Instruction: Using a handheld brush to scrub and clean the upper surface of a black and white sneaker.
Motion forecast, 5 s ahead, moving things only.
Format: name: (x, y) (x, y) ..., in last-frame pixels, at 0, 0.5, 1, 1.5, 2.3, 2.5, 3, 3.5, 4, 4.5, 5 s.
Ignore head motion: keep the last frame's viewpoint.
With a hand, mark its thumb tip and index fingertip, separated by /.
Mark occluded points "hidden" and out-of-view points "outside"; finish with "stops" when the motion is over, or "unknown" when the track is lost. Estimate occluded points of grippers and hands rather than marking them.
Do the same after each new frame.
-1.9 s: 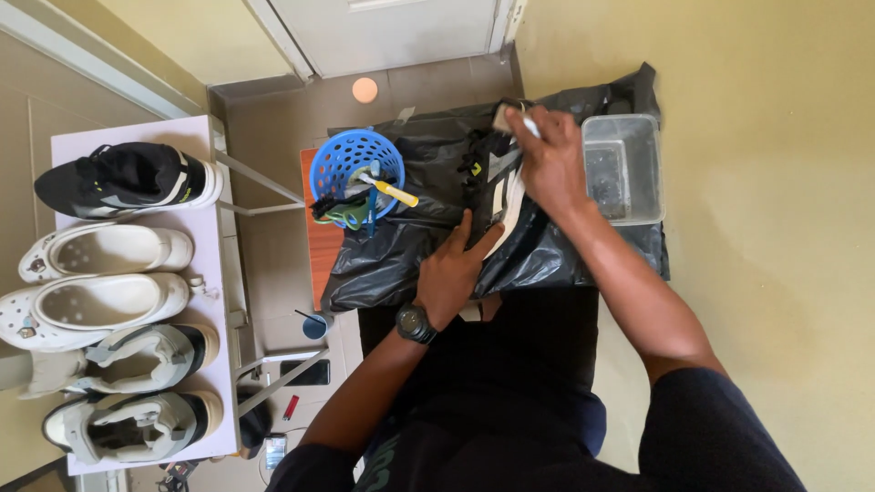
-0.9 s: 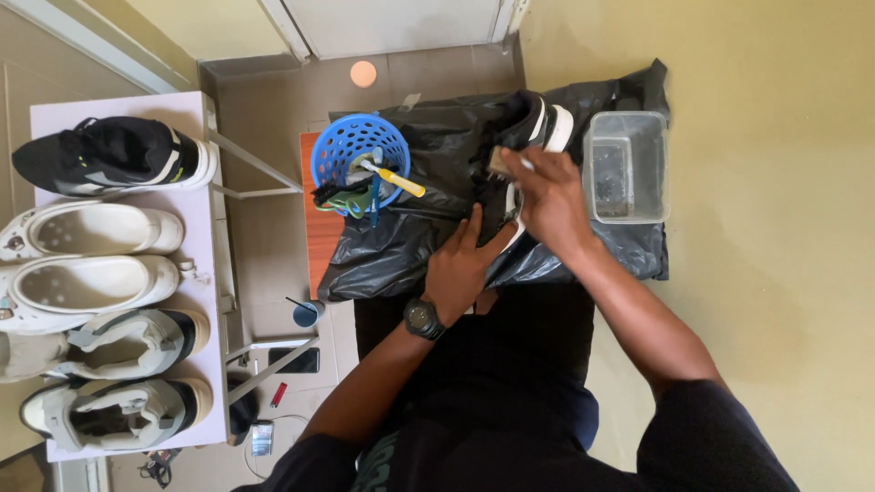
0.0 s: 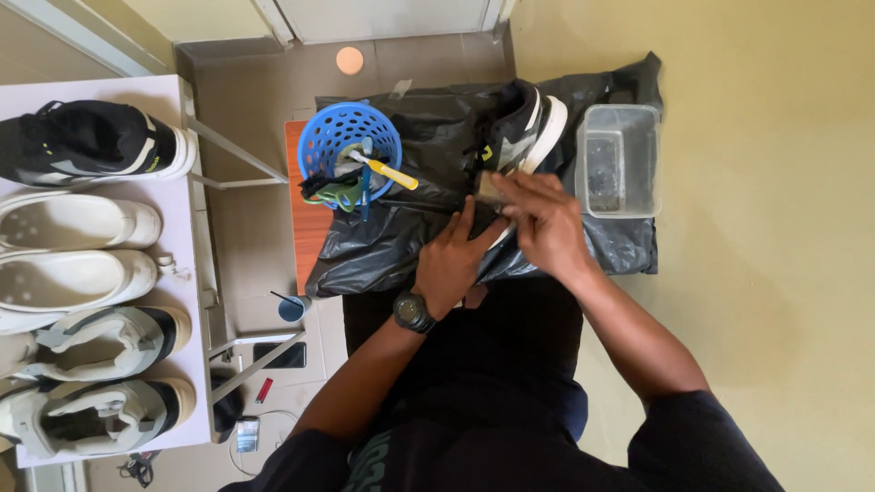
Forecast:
wooden scrub brush: (506, 193) (541, 97) (505, 173) (526, 137) (514, 174) (514, 192) (533, 108) (519, 143) (502, 228) (524, 167) (490, 217)
left hand: (481, 235)/(510, 214) (471, 239)/(504, 216) (472, 238)/(501, 206) (481, 237)/(510, 210) (479, 239)/(514, 208) (479, 234)/(515, 210) (476, 235)/(509, 212) (482, 235)/(470, 204) (486, 237)/(480, 210) (480, 235)/(459, 200) (475, 230)/(456, 195)
right hand: (499, 206)/(492, 182) (539, 99)/(538, 75) (501, 186)/(496, 162) (514, 151)/(518, 123) (507, 190)/(507, 164) (507, 205)/(505, 178) (523, 125)/(529, 95) (509, 155)/(514, 126) (495, 242)/(491, 224) (517, 178)/(517, 153) (493, 230)/(471, 214)

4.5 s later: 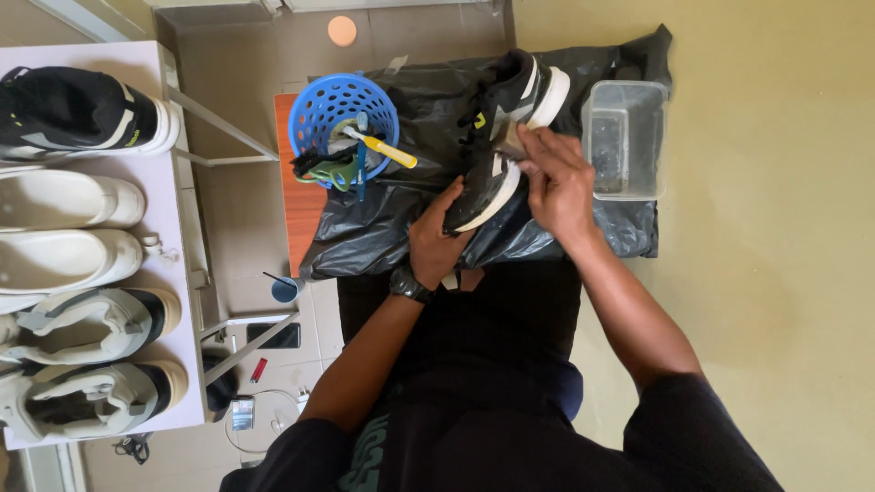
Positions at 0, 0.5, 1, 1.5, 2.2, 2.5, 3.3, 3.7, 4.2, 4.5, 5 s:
wooden scrub brush: (526, 146) (489, 198) (480, 206) (494, 202) (489, 210) (519, 179) (530, 166) (533, 167) (528, 156) (526, 163) (459, 237)
right hand: (519, 158)/(519, 131) (492, 212)/(470, 195) (493, 219)/(465, 208) (504, 219)/(474, 202) (448, 238)/(475, 200) (479, 200)/(508, 167) (506, 182)/(541, 142) (525, 180)/(550, 165) (501, 181)/(535, 150) (490, 189)/(532, 160) (427, 265)/(455, 237)

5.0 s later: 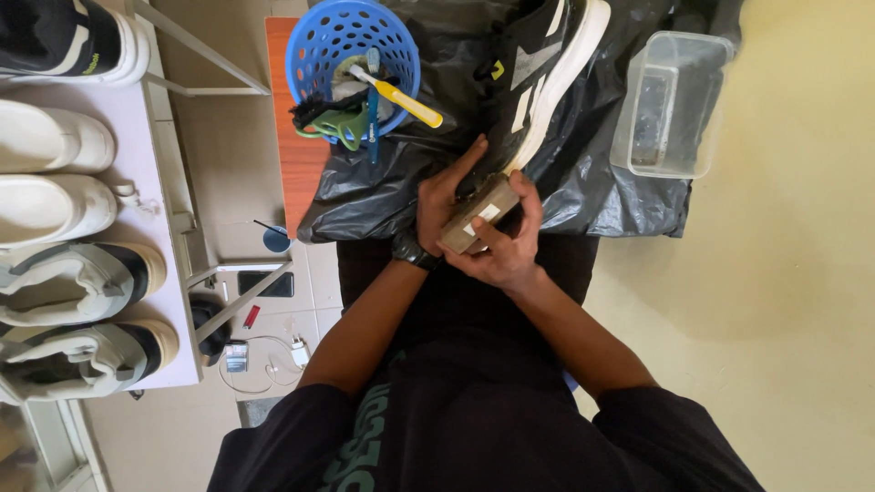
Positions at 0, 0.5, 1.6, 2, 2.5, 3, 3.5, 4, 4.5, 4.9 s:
wooden scrub brush: (480, 215) (563, 141) (523, 183) (539, 175) (513, 198) (523, 189) (543, 163) (524, 181) (519, 188) (542, 162)
left hand: (496, 195)/(485, 143) (499, 187)/(485, 139) (487, 177)/(488, 139) (498, 198)/(484, 139) (495, 187)/(483, 141) (499, 201)/(486, 141) (494, 186)/(483, 141) (489, 207)/(487, 141) (499, 191)/(485, 142) (502, 193)/(486, 141)
right hand: (441, 242)/(476, 215) (518, 166)/(570, 140) (469, 206)/(514, 171) (483, 195)/(527, 161) (463, 228)/(505, 189) (470, 214)/(511, 177) (484, 183)/(532, 148) (467, 215)/(509, 162) (470, 214)/(508, 176) (492, 189)/(529, 147)

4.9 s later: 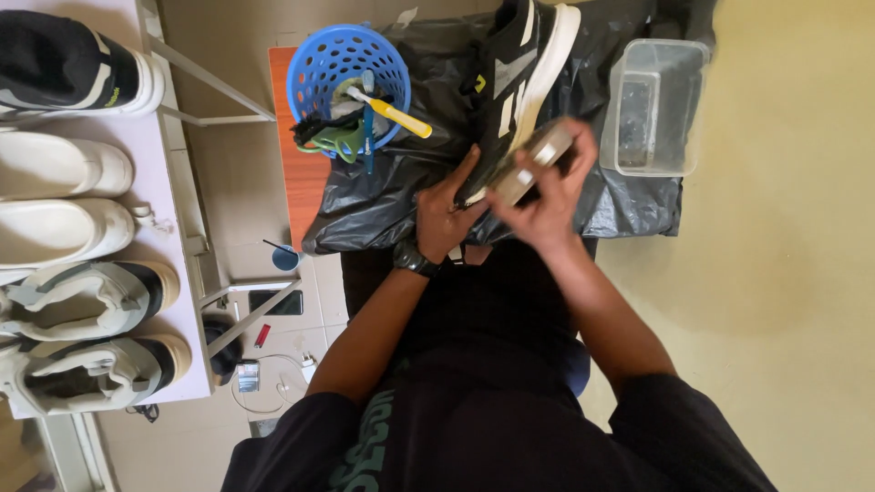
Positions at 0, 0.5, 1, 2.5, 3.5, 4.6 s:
wooden scrub brush: (530, 164) (514, 177) (542, 146) (501, 190) (500, 192) (479, 223)
right hand: (484, 192)/(517, 150) (465, 212)/(498, 164) (494, 175)/(528, 134) (462, 218)/(491, 180) (453, 230)/(478, 182) (443, 253)/(459, 220)

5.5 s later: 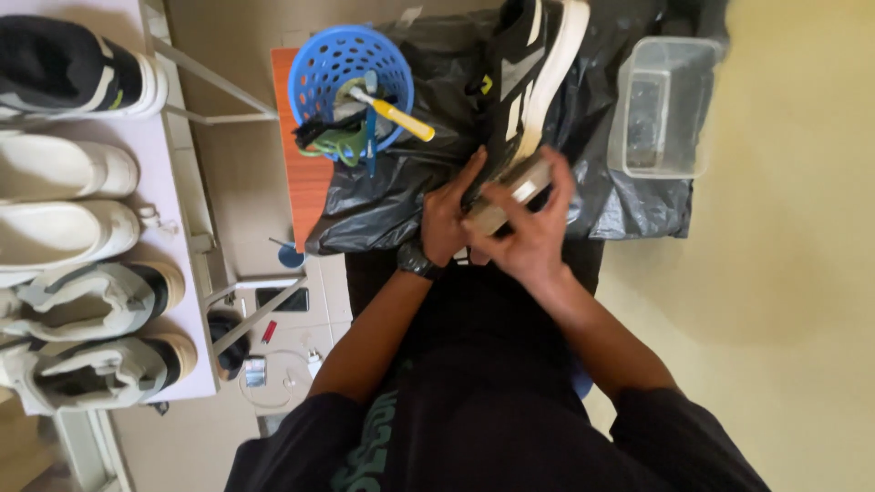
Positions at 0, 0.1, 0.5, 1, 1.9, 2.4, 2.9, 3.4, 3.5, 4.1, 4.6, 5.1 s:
wooden scrub brush: (510, 197) (483, 222) (520, 182) (530, 167) (564, 135) (485, 221) (572, 134) (483, 225) (509, 197) (533, 169) (515, 186) (562, 130)
left hand: (498, 203)/(480, 153) (471, 213)/(480, 156) (493, 208)/(481, 149) (500, 202)/(480, 151) (502, 197)/(485, 153) (464, 220)/(484, 156) (502, 197)/(483, 155) (470, 222)/(482, 155) (501, 206)/(479, 147) (495, 196)/(481, 150) (489, 190)/(480, 147) (505, 199)/(481, 153)
right hand: (461, 221)/(488, 184) (451, 241)/(467, 216) (471, 210)/(496, 170) (483, 190)/(509, 150) (511, 156)/(538, 122) (449, 250)/(462, 215) (525, 157)/(548, 117) (449, 257)/(460, 222) (466, 229)/(484, 188) (485, 196)/(510, 159) (470, 219)/(488, 175) (515, 153)/(538, 117)

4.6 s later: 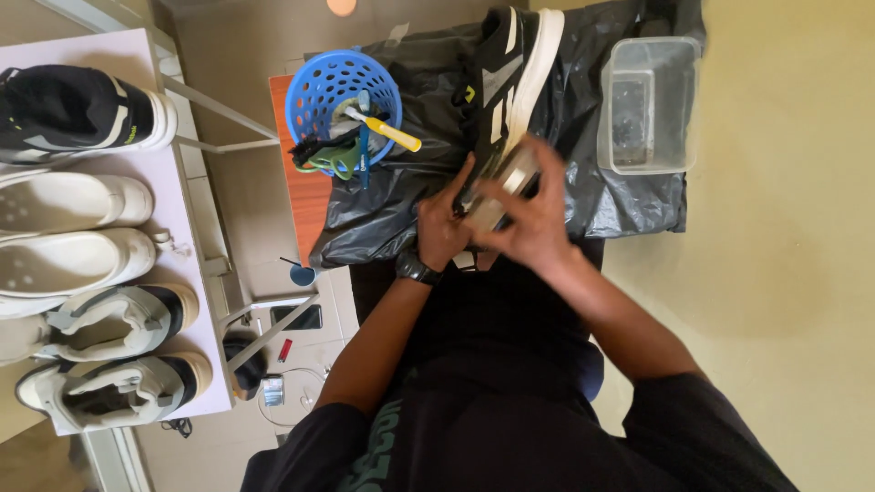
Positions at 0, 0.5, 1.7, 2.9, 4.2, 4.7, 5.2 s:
wooden scrub brush: (502, 190) (543, 134) (517, 159) (544, 134) (561, 110) (456, 242) (543, 122)
left hand: (480, 196)/(468, 155) (496, 204)/(469, 161) (491, 199)/(467, 155) (494, 198)/(468, 153) (496, 200)/(471, 153) (477, 213)/(469, 161) (496, 199)/(472, 152)
right hand: (461, 224)/(475, 181) (499, 158)/(520, 123) (474, 196)/(495, 147) (498, 158)/(522, 126) (512, 137)/(540, 102) (427, 277)/(432, 240) (497, 147)/(521, 116)

